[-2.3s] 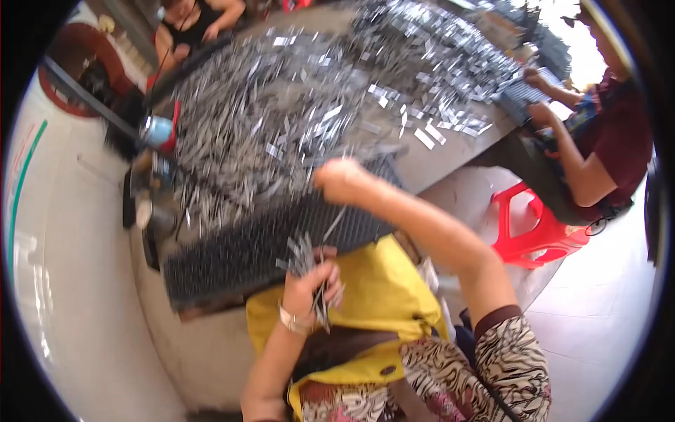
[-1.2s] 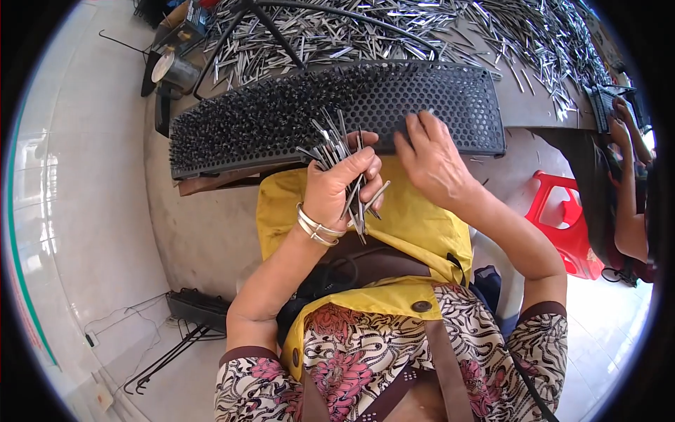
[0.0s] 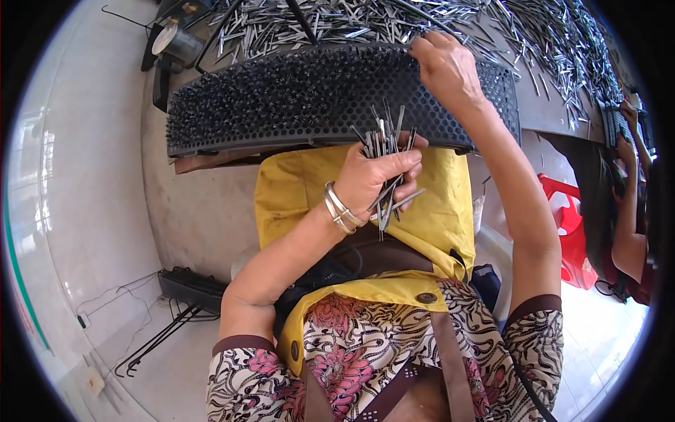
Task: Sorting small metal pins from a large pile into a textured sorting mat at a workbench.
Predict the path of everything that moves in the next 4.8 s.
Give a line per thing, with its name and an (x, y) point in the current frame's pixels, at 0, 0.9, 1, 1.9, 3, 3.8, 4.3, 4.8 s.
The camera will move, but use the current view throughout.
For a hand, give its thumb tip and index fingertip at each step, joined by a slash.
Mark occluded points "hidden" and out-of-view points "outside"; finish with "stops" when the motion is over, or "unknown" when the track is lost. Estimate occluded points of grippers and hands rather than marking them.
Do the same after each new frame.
bundle of metal pins: (386, 160) (400, 178) (402, 179) (382, 169) (381, 172) (361, 140) (370, 147) (367, 141)
left hand: (417, 155)/(424, 148) (433, 190)/(440, 181) (431, 198)/(441, 189) (412, 165)/(419, 161) (412, 168)/(418, 164) (379, 111)/(386, 105) (392, 120)/(396, 114) (387, 115)/(391, 109)
right hand: (418, 53)/(415, 47) (427, 132)/(418, 124) (427, 139)/(418, 132) (482, 50)/(480, 44) (450, 62)/(442, 50) (441, 162)/(434, 136) (448, 46)/(448, 39) (432, 47)/(435, 44)

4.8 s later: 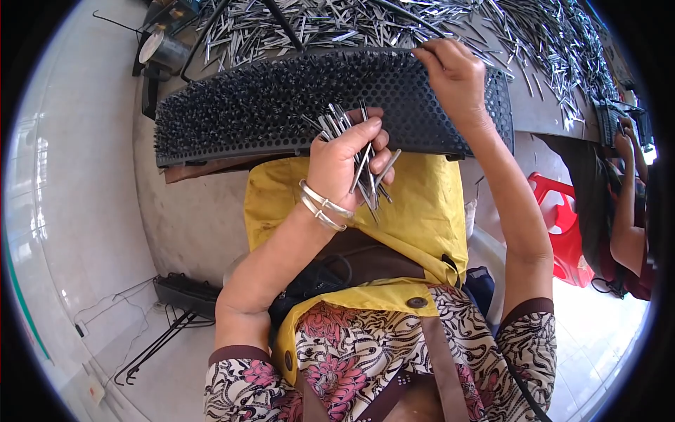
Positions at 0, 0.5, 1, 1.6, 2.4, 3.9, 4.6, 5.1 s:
bundle of metal pins: (354, 150) (344, 121) (348, 117) (354, 107) (366, 107) (359, 169) (356, 182) (362, 173)
few metal pins: hidden hidden hidden hidden hidden hidden (405, 165) (414, 151)
left hand: (374, 122)/(379, 116) (361, 88)/(365, 83) (359, 88)/(358, 83) (375, 81)/(367, 79) (406, 99)/(355, 57) (385, 163)/(388, 166) (384, 190)/(383, 189) (392, 178)/(390, 180)
right hand: (422, 49)/(425, 46) (416, 132)/(421, 107) (378, 162)/(383, 142) (382, 154)/(388, 144) (415, 111)/(384, 99) (401, 155)/(386, 143) (422, 144)/(413, 144) (421, 141)/(418, 127)

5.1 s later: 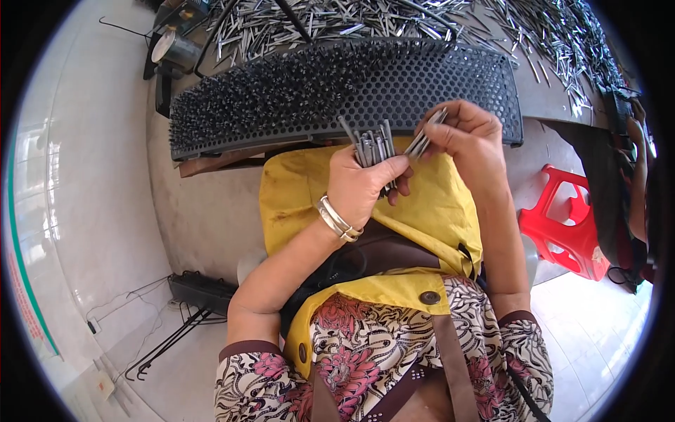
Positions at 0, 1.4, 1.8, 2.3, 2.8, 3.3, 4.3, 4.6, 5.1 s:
bundle of metal pins: (376, 156) hidden hidden (360, 159) (361, 159) (362, 160) (374, 163) (377, 161) (378, 159)
few metal pins: (425, 134) (422, 48) (425, 44) (418, 38) hidden hidden hidden hidden hidden
right hand: (432, 124)/(428, 111) (421, 58)/(414, 49) (422, 52)/(417, 42) (411, 43)/(415, 35) (408, 45)/(406, 33) (407, 39)/(416, 37) (402, 45)/(420, 45) (408, 63)/(422, 57) (411, 138)/(410, 139)

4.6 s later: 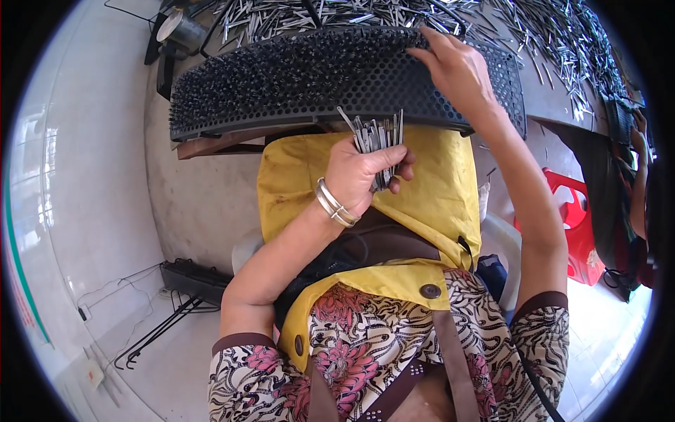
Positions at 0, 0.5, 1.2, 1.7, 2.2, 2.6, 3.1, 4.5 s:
bundle of metal pins: (379, 148) (380, 145) (372, 144) (372, 143) (374, 139) (370, 135) (371, 139) (370, 141)
left hand: (402, 150)/(402, 152) (408, 148)/(414, 147) (396, 138)/(406, 141) (391, 133)/(393, 136) (402, 142)/(399, 129) (396, 140)/(391, 129) (397, 143)/(392, 132) (395, 140)/(392, 135)
right hand: (413, 53)/(427, 49) (414, 126)/(413, 128) (420, 121)/(419, 126) (423, 114)/(418, 113) (423, 113)/(417, 109) (423, 117)/(417, 107) (424, 121)/(421, 107) (412, 39)/(402, 29)

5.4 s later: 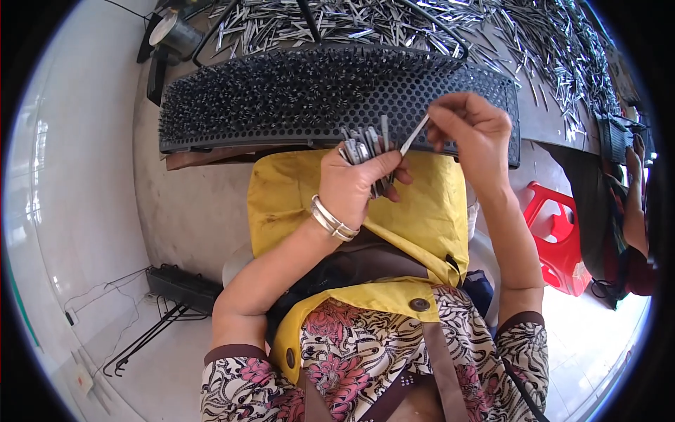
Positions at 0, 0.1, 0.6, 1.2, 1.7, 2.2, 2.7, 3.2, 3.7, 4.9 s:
single metal pin: (416, 133) (431, 95) hidden hidden hidden hidden hidden hidden hidden hidden
left hand: (398, 155)/(396, 151) (391, 154)/(389, 148) (395, 160)/(394, 154) (403, 166)/(403, 159) (395, 166)/(390, 160) (398, 167)/(388, 159) (401, 167)/(396, 157) (382, 161)/(383, 156) (389, 166)/(389, 156) (391, 162)/(388, 155)
right hand: (436, 109)/(433, 106) (455, 79)/(454, 74) (430, 64)/(427, 55) (409, 144)/(408, 133) (423, 54)/(434, 45) (410, 68)/(407, 58) (404, 137)/(403, 128) (410, 65)/(414, 54) (393, 132)/(391, 123) (412, 107)/(411, 92)

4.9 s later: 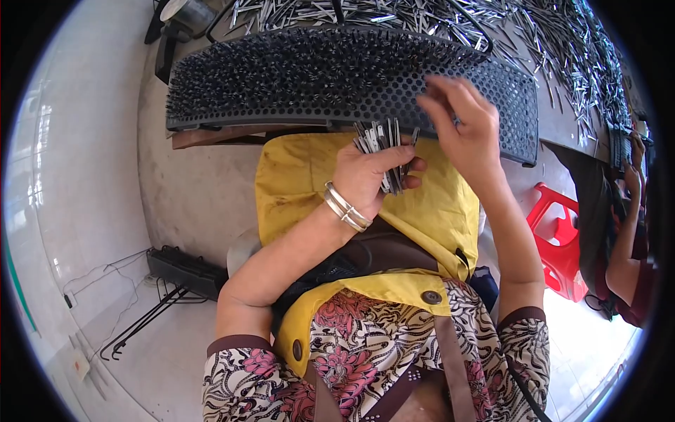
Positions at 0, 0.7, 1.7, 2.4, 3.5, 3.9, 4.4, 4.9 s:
right hand: (434, 95)/(434, 79) (460, 49)/(465, 40) (428, 128)/(427, 121) (432, 137)/(435, 126) (421, 78)/(407, 59) (414, 122)/(411, 108) (439, 56)/(442, 43) (419, 79)/(419, 67)

